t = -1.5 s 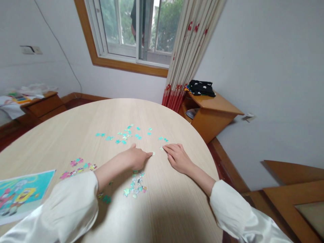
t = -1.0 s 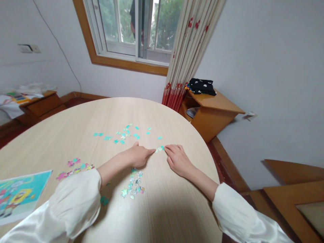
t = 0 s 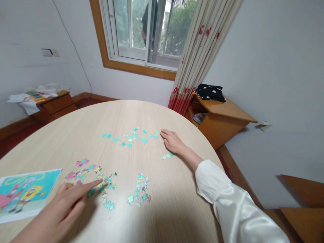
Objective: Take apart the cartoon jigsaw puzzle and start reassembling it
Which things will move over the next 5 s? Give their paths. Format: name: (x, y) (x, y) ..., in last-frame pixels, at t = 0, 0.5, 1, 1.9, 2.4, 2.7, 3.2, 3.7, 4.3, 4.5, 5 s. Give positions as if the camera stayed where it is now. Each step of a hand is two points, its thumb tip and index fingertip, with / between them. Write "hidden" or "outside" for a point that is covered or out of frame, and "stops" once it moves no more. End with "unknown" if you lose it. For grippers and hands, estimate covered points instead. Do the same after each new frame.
bunch of yellow and teal puzzle pieces: (105, 188) (105, 188) (105, 188) (105, 188) (105, 188) (105, 188) (105, 188) (105, 188) (105, 188) (110, 185) (117, 179)
left hand: (83, 199)/(98, 184) (83, 197)/(97, 188) (84, 198)/(98, 190) (72, 192)/(88, 191) (79, 196)/(92, 197) (79, 198)/(91, 198) (93, 207)/(103, 206) (77, 191)/(85, 174) (89, 216)/(96, 189) (112, 195)/(108, 173) (124, 182)/(114, 165)
right hand: (166, 139)/(159, 135) (164, 136)/(158, 135) (164, 143)/(157, 137) (161, 138)/(155, 135) (162, 159)/(160, 148) (161, 159)/(160, 145) (162, 147)/(160, 138) (155, 156)/(155, 143) (139, 186)/(139, 167) (149, 184)/(147, 166) (148, 184)/(147, 166)

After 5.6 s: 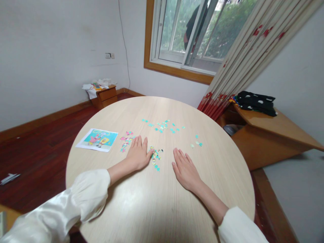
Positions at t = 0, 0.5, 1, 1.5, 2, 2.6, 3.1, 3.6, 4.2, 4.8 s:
left hand: (154, 150)/(146, 139) (160, 154)/(156, 145) (136, 139)/(138, 132) (134, 144)/(137, 138) (141, 133)/(140, 131) (156, 125)/(151, 121) (154, 119)/(148, 115) (135, 143)/(134, 133) (137, 145)/(137, 136) (138, 149)/(139, 140)

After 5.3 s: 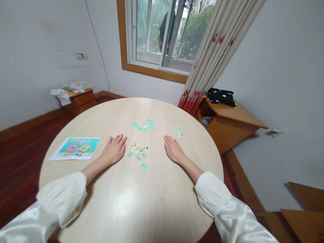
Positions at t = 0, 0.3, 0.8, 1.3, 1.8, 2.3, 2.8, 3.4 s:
cartoon reference picture: (76, 148) (76, 148) (76, 148) (76, 148) (76, 148) (76, 148) (106, 138) (142, 125)
bunch of yellow and teal puzzle pieces: (139, 153) (139, 153) (139, 153) (139, 153) (146, 150) stops
left hand: (124, 144)/(125, 138) (135, 150)/(135, 143) (154, 152)/(147, 141) (138, 152)/(137, 141) (143, 158)/(141, 145) (112, 141)/(113, 138) unknown
right hand: (165, 143)/(164, 137) (169, 141)/(167, 135) (160, 146)/(163, 136) (155, 161)/(153, 148) (149, 168)/(146, 154) (153, 165)/(147, 162) (153, 165)/(146, 160) (149, 127)/(150, 123)

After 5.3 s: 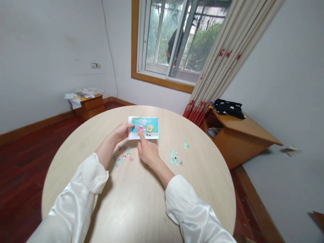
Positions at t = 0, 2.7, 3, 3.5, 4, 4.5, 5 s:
bunch of pink puzzle pieces: (123, 157) (123, 157) (123, 157) (125, 156) (132, 165) (140, 175) (134, 177)
right hand: (140, 143)/(141, 129) (150, 155)/(149, 147) (149, 155)/(148, 147) (139, 158)/(137, 150) (134, 173)/(133, 161) (154, 179)/(150, 163) (168, 154)/(167, 145)

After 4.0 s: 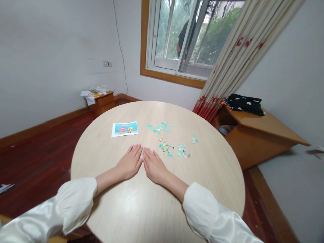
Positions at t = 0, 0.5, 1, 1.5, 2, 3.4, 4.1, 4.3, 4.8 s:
bunch of pink puzzle pieces: (142, 153) (149, 163) (144, 164) stops
pink and blue puzzle piece pair: hidden hidden hidden hidden hidden (147, 156) (148, 156) (148, 156) (147, 132)
left hand: (143, 159)/(142, 149) (149, 167)/(148, 155) (175, 151)/(172, 142) (169, 143)/(168, 135) (140, 172)/(138, 153) (143, 160)/(145, 161) (144, 160)/(145, 160) (144, 162)/(145, 163) (148, 131)/(146, 131)
right hand: (144, 161)/(142, 151) (163, 167)/(158, 153) (175, 146)/(175, 139) (178, 138)/(176, 133) (162, 163)/(158, 152) (153, 160)/(147, 158) (153, 159)/(147, 157) (154, 158)/(147, 157) (148, 135)/(146, 134)

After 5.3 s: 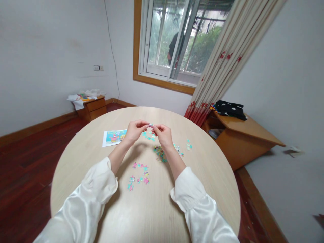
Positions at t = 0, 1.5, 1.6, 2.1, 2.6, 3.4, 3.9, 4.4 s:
pink and blue puzzle piece pair: (151, 126) (136, 138) (136, 138) (147, 179) (149, 176) stops
left hand: (153, 125)/(150, 125) (137, 139)/(134, 139) (137, 139)/(134, 139) (145, 178)/(144, 181) (146, 178)/(147, 177) (144, 187)/(150, 180) (133, 150)/(133, 147) (134, 152)/(135, 150)
right hand: (152, 125)/(152, 128) (125, 167)/(128, 154) (126, 160)/(128, 149) (157, 161)/(151, 160) (157, 177)/(150, 174) (157, 178)/(150, 175) (150, 156)/(145, 155) (151, 155)/(146, 155)

